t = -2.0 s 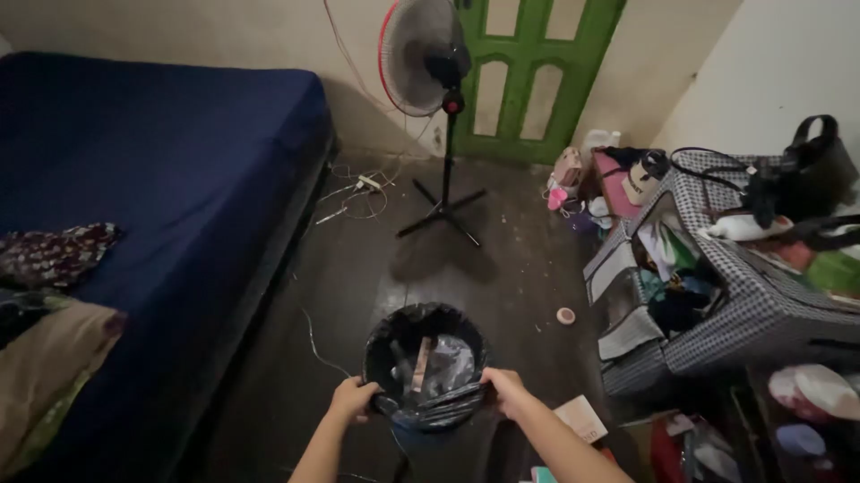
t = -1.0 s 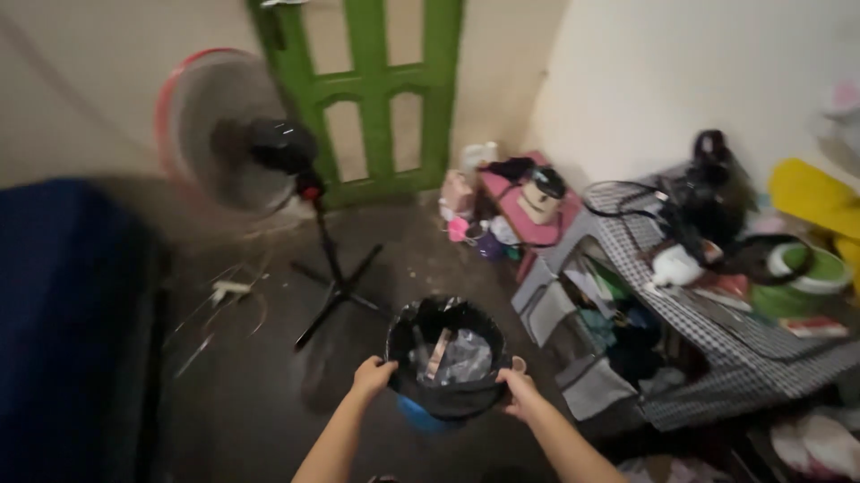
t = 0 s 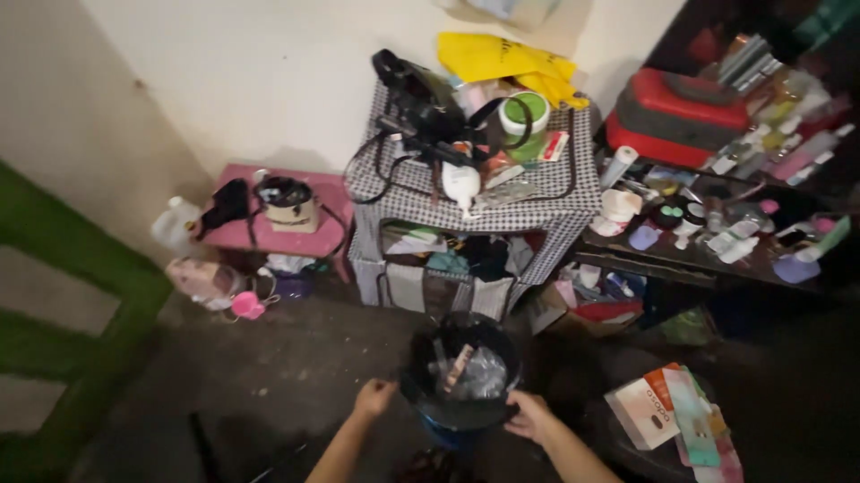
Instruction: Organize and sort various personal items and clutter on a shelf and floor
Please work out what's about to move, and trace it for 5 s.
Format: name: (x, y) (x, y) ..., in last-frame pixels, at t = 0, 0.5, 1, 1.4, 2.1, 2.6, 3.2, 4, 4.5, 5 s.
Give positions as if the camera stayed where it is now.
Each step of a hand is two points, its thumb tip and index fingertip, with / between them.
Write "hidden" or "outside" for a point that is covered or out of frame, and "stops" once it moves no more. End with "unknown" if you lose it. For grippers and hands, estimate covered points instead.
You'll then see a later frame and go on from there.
blue trash bin with black liner: (461, 377) (478, 361) (507, 343) (527, 332) stops
packet of pink wax beans: (497, 164) (497, 164) (497, 164) (497, 164) (497, 164) (497, 164) (497, 164) (530, 126) (563, 101) (518, 33)
left hand: (398, 378)/(394, 386) (415, 358)/(412, 360) (415, 345)/(415, 352) (412, 357)/(413, 364) (341, 309)/(347, 315) (384, 206)/(388, 211) (427, 129)/(433, 133) (444, 109)/(451, 112) (445, 105)/(451, 112) (443, 8)/(473, 26)

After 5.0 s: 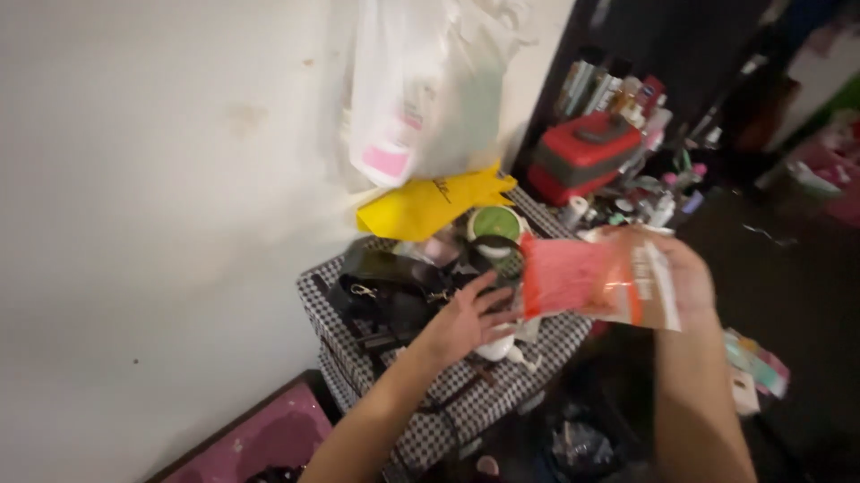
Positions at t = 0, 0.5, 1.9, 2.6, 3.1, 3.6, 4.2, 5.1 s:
packet of pink wax beans: (598, 280) (505, 298) (565, 173) outside (529, 45) (463, 111) (476, 115) (488, 161)
white plastic bag: (427, 94) (427, 94) (411, 106) (436, 121) (434, 100) (432, 127) (430, 118) (435, 140)
left hand: (460, 287)/(493, 278) (481, 292)/(489, 278) (399, 44)/(403, 12) (429, 50)/(424, 40) outside (406, 28)/(403, 27) (440, 46)/(427, 38) (445, 87)/(431, 70)
right hand: (653, 237)/(613, 230) (549, 292)/(517, 274) (534, 172)/(517, 167) outside outside (481, 90)/(475, 80) (452, 98)/(440, 59) (461, 104)/(462, 96)

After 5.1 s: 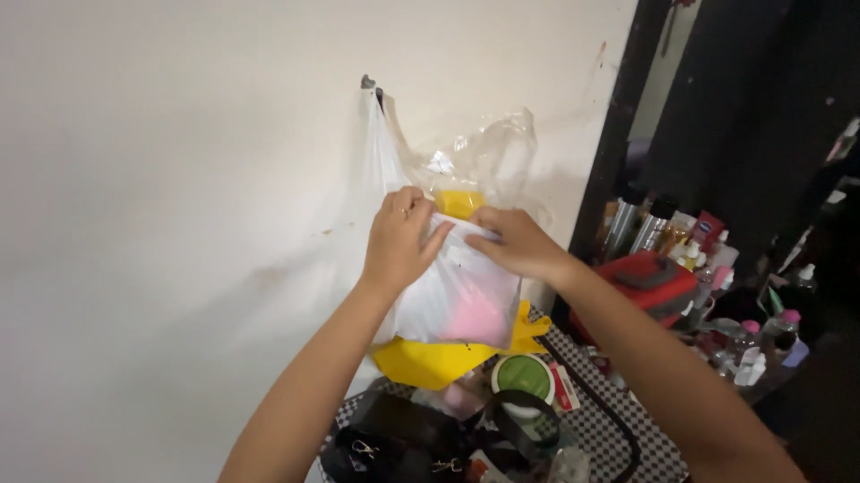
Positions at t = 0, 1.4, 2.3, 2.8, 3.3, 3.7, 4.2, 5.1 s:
black belt with buckle: (521, 421) (521, 421) (491, 412) (474, 388) (487, 363) (581, 415) outside outside
left hand: (448, 226)/(432, 211) (479, 419)/(468, 390) (487, 418)/(477, 395) (477, 441)/(461, 413) (513, 391)/(520, 389) (541, 403)/(532, 378) (575, 425)/(583, 437) outside
right hand: (468, 240)/(471, 231) (535, 401)/(535, 373) (535, 442)/(556, 415) (538, 387)/(533, 364) (577, 323)/(584, 324) (677, 321)/(690, 336) outside outside

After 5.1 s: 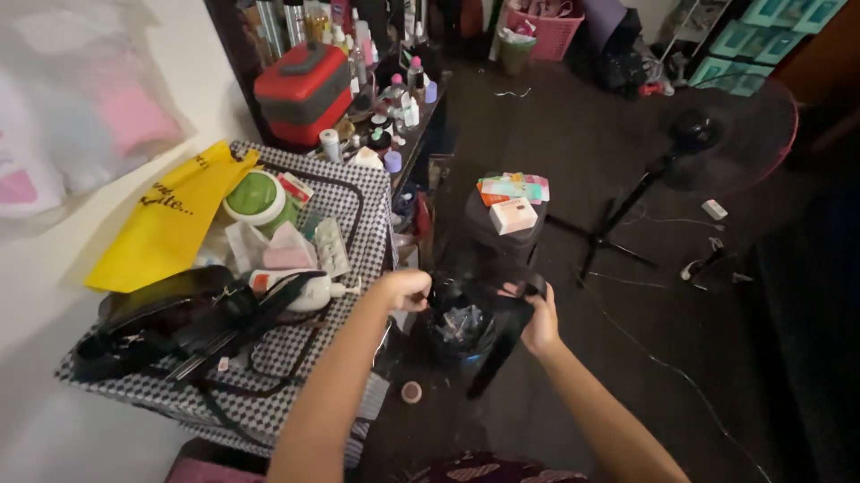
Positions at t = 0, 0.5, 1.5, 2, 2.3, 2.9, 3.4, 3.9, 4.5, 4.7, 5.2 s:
black belt with buckle: (494, 298) (507, 294) (494, 315) (594, 287) (556, 221) (483, 215) (537, 207) (614, 238) (614, 215) (600, 216) (562, 333)
left hand: (429, 296)/(432, 294) (427, 270)/(452, 280) (503, 294)/(511, 284) (597, 278)/(595, 235) (549, 191)/(549, 169) (378, 108)/(392, 104) (536, 198)/(529, 178) (614, 246)/(593, 224) (581, 303)/(579, 315) (561, 316)/(549, 291) (518, 321)/(516, 310)
right hand: (525, 298)/(529, 276) (540, 302)/(547, 279) (509, 354)/(509, 336) (556, 303)/(557, 282) (524, 335)/(527, 334) (618, 397)/(623, 385) (613, 367)/(618, 372) (615, 253)/(605, 222) (602, 213)/(620, 184) (599, 227)/(614, 190) (575, 344)/(542, 319)

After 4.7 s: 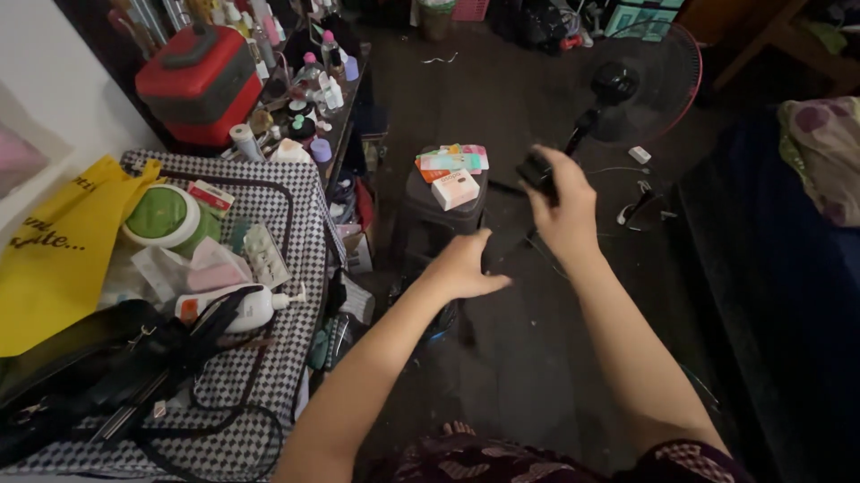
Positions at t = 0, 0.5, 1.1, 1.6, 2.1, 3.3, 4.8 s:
black belt with buckle: (535, 174) (512, 297) (527, 202) (526, 207) (525, 217) (520, 231) (526, 240)
left hand: (510, 279)/(496, 257) (467, 292)/(465, 282) (511, 254)/(519, 239) (498, 293)/(476, 263) (489, 265)/(480, 236) (494, 251)/(507, 251) (505, 261)/(508, 262)
right hand: (534, 186)/(542, 146) (525, 305)/(490, 286) (526, 205)/(514, 176) (516, 210)/(520, 183) (514, 221)/(523, 209) (506, 237)/(494, 216) (515, 242)/(496, 217)

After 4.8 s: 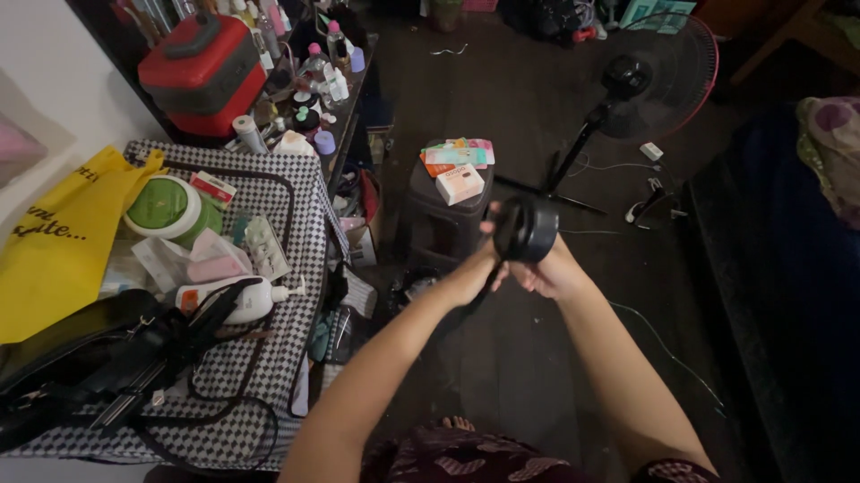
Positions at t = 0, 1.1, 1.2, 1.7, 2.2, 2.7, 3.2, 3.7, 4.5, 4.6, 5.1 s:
black belt with buckle: (525, 231) (503, 312) (513, 312) (523, 231) (496, 236) (462, 262) (464, 257) (471, 247) (319, 413) (280, 444) outside
left hand: (504, 252)/(507, 253) (473, 283)/(467, 292) (487, 283)/(477, 295) (457, 206)/(479, 217) (469, 205)/(501, 234) (464, 233)/(474, 248) (459, 228)/(473, 241) (488, 250)/(466, 221) (299, 427)/(290, 380) (270, 461)/(259, 411) outside
right hand: (514, 232)/(496, 208) (516, 333)/(478, 319) (517, 333)/(481, 317) (528, 228)/(510, 209) (493, 246)/(493, 226) (472, 273)/(473, 263) (488, 243)/(485, 245) (502, 210)/(475, 199) (304, 402)/(301, 413) (264, 435)/(265, 446) outside

